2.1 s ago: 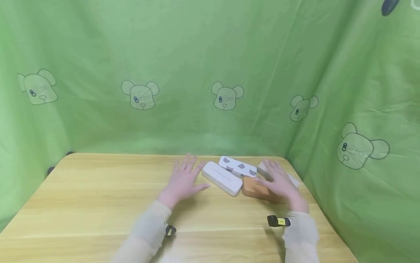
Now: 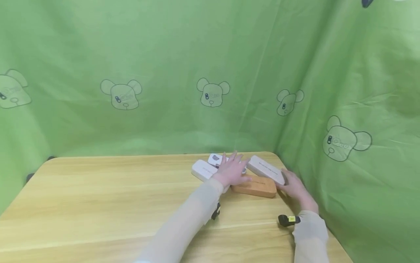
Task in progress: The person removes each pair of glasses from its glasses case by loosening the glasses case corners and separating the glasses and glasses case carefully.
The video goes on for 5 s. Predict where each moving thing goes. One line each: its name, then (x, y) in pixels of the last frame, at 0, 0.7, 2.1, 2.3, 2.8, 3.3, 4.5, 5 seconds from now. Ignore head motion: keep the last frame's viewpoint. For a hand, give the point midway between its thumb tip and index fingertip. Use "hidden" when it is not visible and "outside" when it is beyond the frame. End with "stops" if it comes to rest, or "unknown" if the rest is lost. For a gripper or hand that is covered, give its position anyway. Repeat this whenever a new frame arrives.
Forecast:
pale pink glasses case: (266, 170) (267, 170) (263, 166) (262, 166) (260, 168) (262, 172) (258, 202) (258, 210)
right hand: (288, 175) (288, 176) (285, 170) (285, 170) (285, 171) (286, 173) (281, 199) (281, 205)

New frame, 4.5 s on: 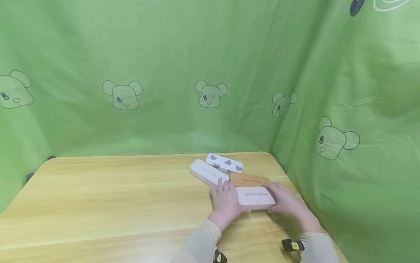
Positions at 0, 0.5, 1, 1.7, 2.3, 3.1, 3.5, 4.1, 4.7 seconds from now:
pale pink glasses case: (253, 197) (254, 204) stops
left hand: (250, 194) (250, 201) (249, 204) stops
right hand: (276, 196) (276, 202) (276, 205) (271, 204) (268, 205) (268, 206) (268, 205) (268, 204) (269, 199)

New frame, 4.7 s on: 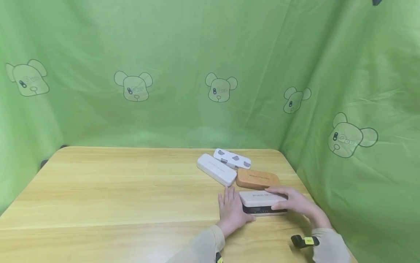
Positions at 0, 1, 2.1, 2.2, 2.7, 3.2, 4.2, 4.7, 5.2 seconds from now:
right hand: (278, 197) (279, 187) (286, 185) (285, 186) (276, 192) (270, 198) (271, 202) (272, 201) (276, 201)

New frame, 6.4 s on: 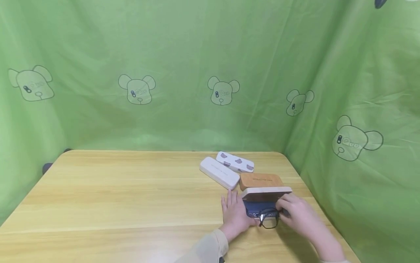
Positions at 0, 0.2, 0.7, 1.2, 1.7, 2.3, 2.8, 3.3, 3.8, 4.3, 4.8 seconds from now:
black-framed glasses: (278, 216) (278, 221) (277, 226) (275, 229) stops
right hand: (288, 211) (287, 216) (287, 224) (285, 226) (285, 226) (285, 213) (285, 199) (283, 188) (280, 183) stops

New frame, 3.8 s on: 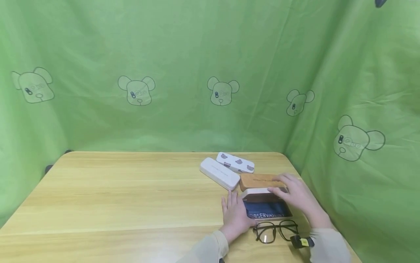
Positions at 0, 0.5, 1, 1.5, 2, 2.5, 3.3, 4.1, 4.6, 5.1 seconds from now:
right hand: (280, 184) (280, 183) (280, 184) (280, 189) (280, 193) (280, 196) (281, 200) (281, 204) stops

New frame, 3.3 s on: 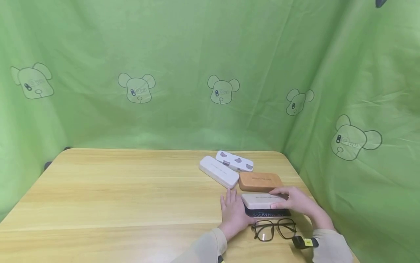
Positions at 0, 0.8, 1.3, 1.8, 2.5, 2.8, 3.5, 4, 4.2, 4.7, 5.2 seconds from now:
left hand: (258, 206) (258, 206) (258, 206) (257, 206) (258, 206) (257, 206) (257, 196) (256, 179) stops
right hand: (280, 198) (279, 203) (279, 204) (278, 205) (278, 205) (279, 204) (289, 192) (291, 180) (289, 177) (280, 178) (280, 181)

